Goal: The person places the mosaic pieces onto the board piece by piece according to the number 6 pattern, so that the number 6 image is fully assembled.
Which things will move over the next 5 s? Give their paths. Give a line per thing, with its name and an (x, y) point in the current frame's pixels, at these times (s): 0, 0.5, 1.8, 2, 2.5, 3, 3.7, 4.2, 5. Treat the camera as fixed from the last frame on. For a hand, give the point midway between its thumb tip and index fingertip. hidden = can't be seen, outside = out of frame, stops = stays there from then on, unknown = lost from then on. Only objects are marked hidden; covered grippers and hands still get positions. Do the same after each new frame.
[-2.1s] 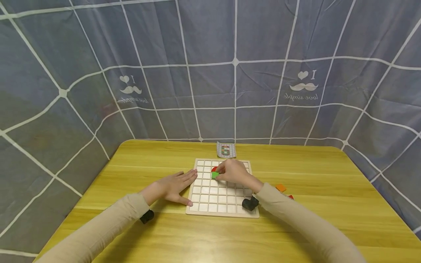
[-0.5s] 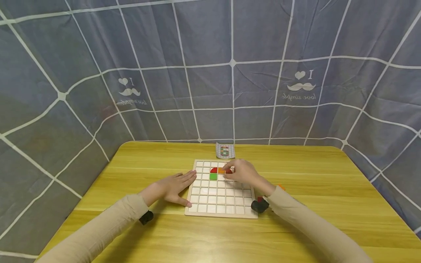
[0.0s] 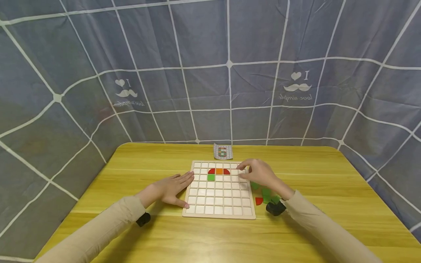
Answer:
orange square tile: (277, 189) (277, 189) (277, 189) (277, 189) (277, 188) (276, 188) (267, 180) (254, 178) (230, 179)
right hand: (236, 174) (255, 176) (277, 189) (275, 190) (274, 189) (275, 189) (266, 182) (252, 180) (228, 181)

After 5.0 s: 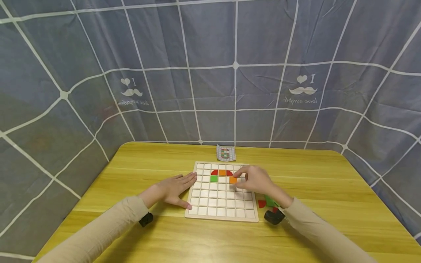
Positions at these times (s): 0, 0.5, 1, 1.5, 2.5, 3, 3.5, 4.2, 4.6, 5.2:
orange square tile: (234, 180) (221, 180) (214, 182) (214, 185) stops
right hand: (232, 182) (219, 182) (212, 184) (212, 187) (213, 188) (219, 184) (234, 180) (256, 185) (257, 187) (259, 188)

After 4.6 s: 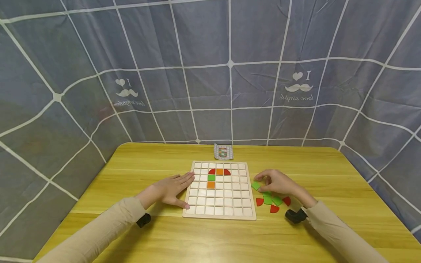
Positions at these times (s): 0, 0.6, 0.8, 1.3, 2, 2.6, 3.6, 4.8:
green square tile: (256, 186) (257, 185) (258, 186) (258, 186) (255, 180) (243, 177) (221, 183) (219, 185)
right hand: (254, 186) (256, 186) (258, 186) (257, 187) (255, 182) (241, 179) (219, 184) (219, 188)

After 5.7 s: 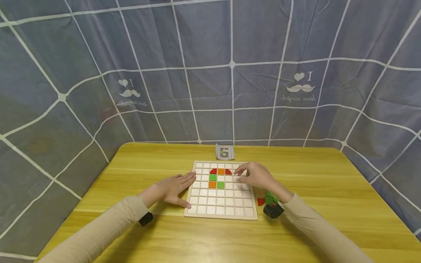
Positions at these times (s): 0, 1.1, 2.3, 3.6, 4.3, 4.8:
red quarter-circle tile: (289, 200) (289, 200) (290, 199) (285, 193) (272, 186) (257, 184)
right hand: (234, 178) (270, 185) (285, 201) (282, 195) (269, 189) (253, 187)

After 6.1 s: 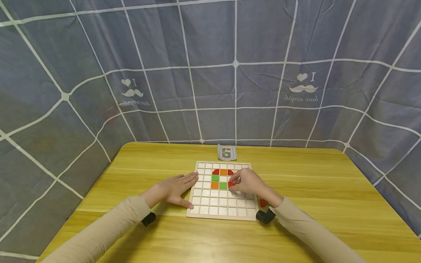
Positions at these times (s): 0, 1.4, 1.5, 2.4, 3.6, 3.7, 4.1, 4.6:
right hand: (227, 188) (231, 186) (235, 185) (264, 188) (270, 191) stops

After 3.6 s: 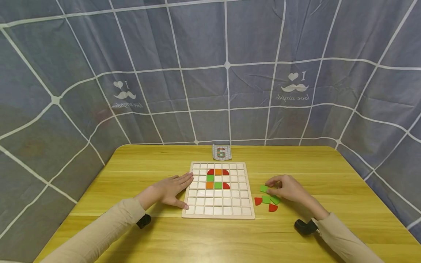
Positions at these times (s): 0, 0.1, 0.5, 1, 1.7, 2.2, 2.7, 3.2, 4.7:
green square tile: (264, 189) (264, 189) (264, 188) (262, 188) (245, 185) (233, 188) (227, 191) stops
right hand: (264, 189) (263, 189) (263, 190) (262, 189) (245, 188) (232, 190) (226, 192) (226, 194) (253, 191)

